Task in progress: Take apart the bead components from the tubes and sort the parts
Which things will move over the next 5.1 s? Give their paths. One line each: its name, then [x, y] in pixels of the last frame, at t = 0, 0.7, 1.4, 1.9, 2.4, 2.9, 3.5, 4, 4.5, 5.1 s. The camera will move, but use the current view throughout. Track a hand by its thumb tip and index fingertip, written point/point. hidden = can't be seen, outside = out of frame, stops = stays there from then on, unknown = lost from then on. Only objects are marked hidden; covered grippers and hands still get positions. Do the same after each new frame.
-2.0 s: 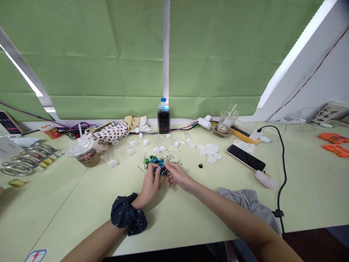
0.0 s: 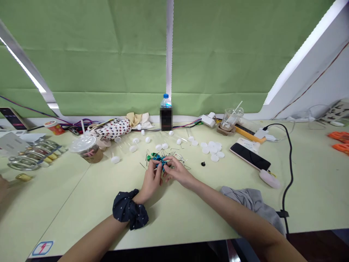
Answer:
blue metallic bead piece: [162, 167] [163, 168] [162, 168] [163, 169] [163, 169] [134, 153] [131, 165] stops
left hand: [162, 166]/[162, 166] [163, 166]/[162, 167] [162, 165]/[162, 166] [162, 165]/[162, 167] [163, 166]/[163, 167] [139, 152]/[137, 152] [133, 169]/[135, 169] [147, 165]/[144, 156] [165, 168]/[167, 164] [165, 165]/[165, 161]
right hand: [165, 166]/[165, 163] [166, 163]/[167, 165] [164, 168]/[167, 164] [165, 169]/[166, 166] [167, 163]/[167, 164] [182, 153]/[184, 153] [196, 154]/[193, 155] [193, 156]/[193, 156] stops

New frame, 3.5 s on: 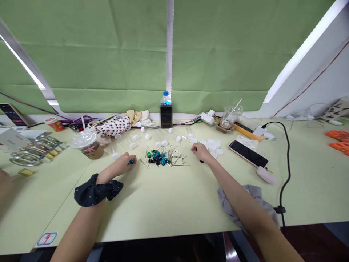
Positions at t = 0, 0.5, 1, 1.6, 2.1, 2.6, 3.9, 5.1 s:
left hand: [133, 165]/[135, 165] [147, 161]/[144, 152] [165, 164]/[166, 161] [165, 161]/[164, 157] [164, 160]/[163, 156] [162, 158]/[162, 155] [169, 161]/[169, 159] [169, 162]/[167, 161]
right hand: [195, 152]/[192, 152] [192, 153]/[192, 153] [189, 153]/[189, 152] [191, 151]/[190, 151] [197, 157]/[198, 156] [194, 158]/[197, 156] [169, 160]/[168, 158] [168, 162]/[168, 157]

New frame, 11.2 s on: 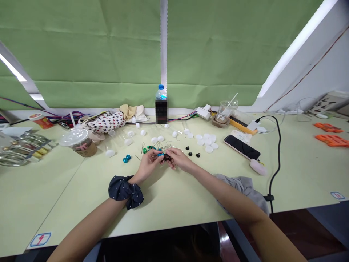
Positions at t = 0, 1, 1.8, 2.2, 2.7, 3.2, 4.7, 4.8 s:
blue metallic bead piece: [161, 155] [160, 154] [155, 155] [136, 148] [132, 153] [128, 157] stops
small black cap: hidden hidden [166, 159] [192, 142] [191, 146] [190, 145] [194, 148] [194, 148]
left hand: [164, 156]/[163, 155] [165, 157]/[165, 152] [158, 150]/[157, 156] [141, 148]/[140, 148] [130, 157]/[132, 156] [154, 152]/[155, 145] [164, 154]/[165, 152] [164, 155]/[165, 153]
right hand: [166, 150]/[167, 155] [165, 156]/[166, 155] [165, 155]/[167, 154] [192, 144]/[189, 143] [194, 149]/[191, 149] [192, 147]/[190, 146] [164, 157]/[166, 152] [164, 157]/[166, 152]

